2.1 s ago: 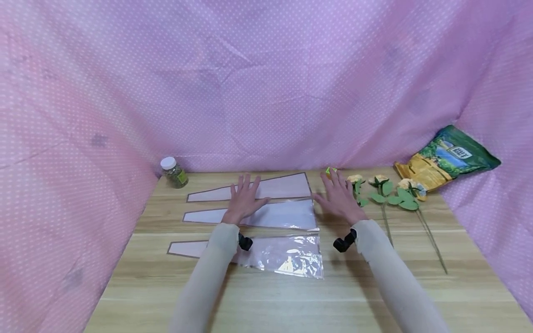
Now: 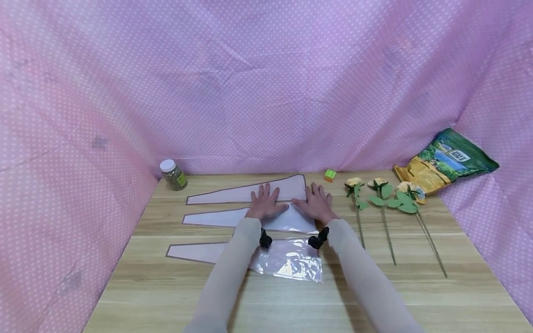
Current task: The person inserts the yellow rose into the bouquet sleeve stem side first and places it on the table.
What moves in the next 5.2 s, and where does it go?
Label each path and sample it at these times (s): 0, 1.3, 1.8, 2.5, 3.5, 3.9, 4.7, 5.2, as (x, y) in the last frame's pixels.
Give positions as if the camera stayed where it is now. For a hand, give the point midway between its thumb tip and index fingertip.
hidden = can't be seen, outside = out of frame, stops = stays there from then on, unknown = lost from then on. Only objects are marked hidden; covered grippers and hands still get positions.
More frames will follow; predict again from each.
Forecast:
right hand: (299, 193) (304, 178) (315, 173) (315, 172) (310, 171) (308, 172) (300, 181) (295, 182)

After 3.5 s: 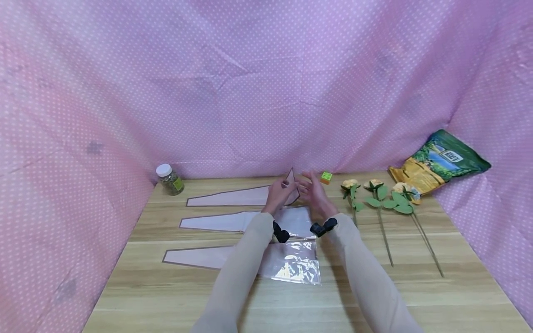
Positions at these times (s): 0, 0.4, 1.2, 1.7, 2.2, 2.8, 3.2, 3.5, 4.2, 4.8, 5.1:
left hand: (293, 185) (290, 190) (291, 194) stops
right hand: (306, 173) (304, 175) (296, 184) (292, 185) (293, 184) (299, 185) (303, 188) (305, 190) (305, 189) (330, 178) (351, 180)

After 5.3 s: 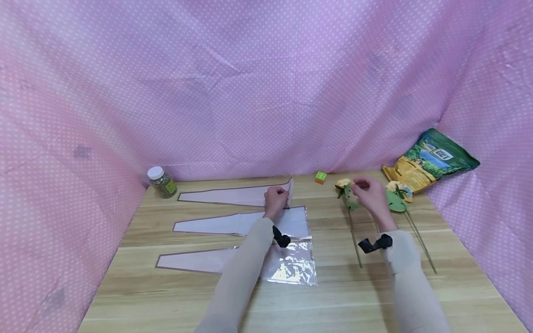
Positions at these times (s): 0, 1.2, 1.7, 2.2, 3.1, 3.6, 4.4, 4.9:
yellow rose with stem: (349, 212) (350, 212) (349, 212) (353, 207) (363, 189) (369, 182) (359, 173) (348, 169)
right hand: (352, 184) (349, 220) (349, 221) (351, 215) (359, 196) (363, 185) (349, 174) (336, 170)

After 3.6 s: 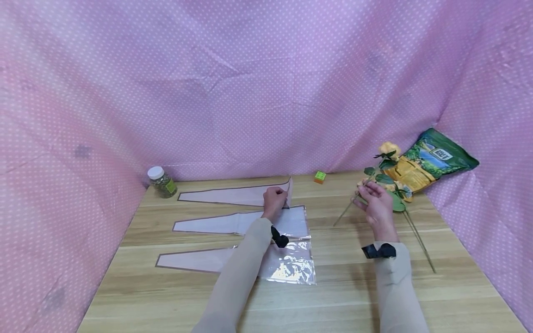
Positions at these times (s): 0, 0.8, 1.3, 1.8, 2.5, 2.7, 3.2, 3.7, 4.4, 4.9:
yellow rose with stem: (367, 181) (357, 172) (346, 169) (334, 168) (326, 175) (325, 176) (321, 178) (315, 182) stops
left hand: (286, 195) (286, 195) (287, 195) (287, 195) (290, 195) (290, 194) (293, 193) stops
right hand: (361, 185) (348, 174) (335, 169) (325, 169) (319, 175) (318, 177) (314, 180) (308, 182) (314, 180) (322, 179)

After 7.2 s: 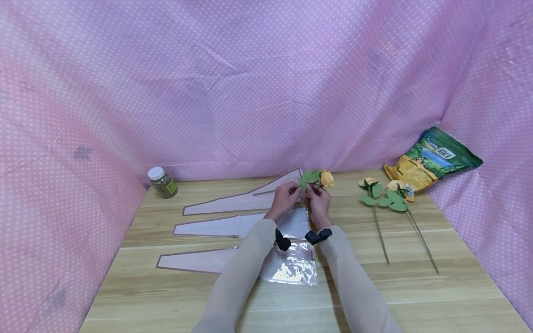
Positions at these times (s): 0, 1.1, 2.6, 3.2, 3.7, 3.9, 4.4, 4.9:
yellow rose with stem: (297, 187) (299, 184) (290, 187) (290, 187) (292, 186) (291, 187) (285, 186) (282, 186)
left hand: (300, 190) (299, 190) (303, 188) (288, 187) stops
right hand: (306, 185) (317, 181) (310, 183) (309, 182) (312, 181) stops

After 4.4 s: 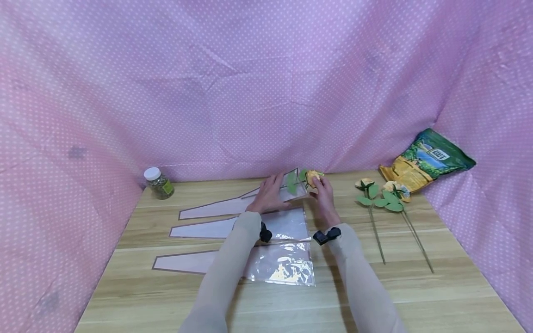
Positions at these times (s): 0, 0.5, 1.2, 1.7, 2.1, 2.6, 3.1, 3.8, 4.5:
yellow rose with stem: (282, 187) (280, 187) (273, 188) (267, 189) (263, 190) (257, 188) (253, 190) (249, 191) (246, 192)
left hand: (286, 189) (287, 189) (288, 188) (287, 187) (287, 188) (288, 188) (288, 188) (276, 190) (273, 190)
right hand: (313, 176) (312, 178) (309, 180) (305, 183) (303, 184) (299, 185) (293, 190) (297, 191) (298, 189)

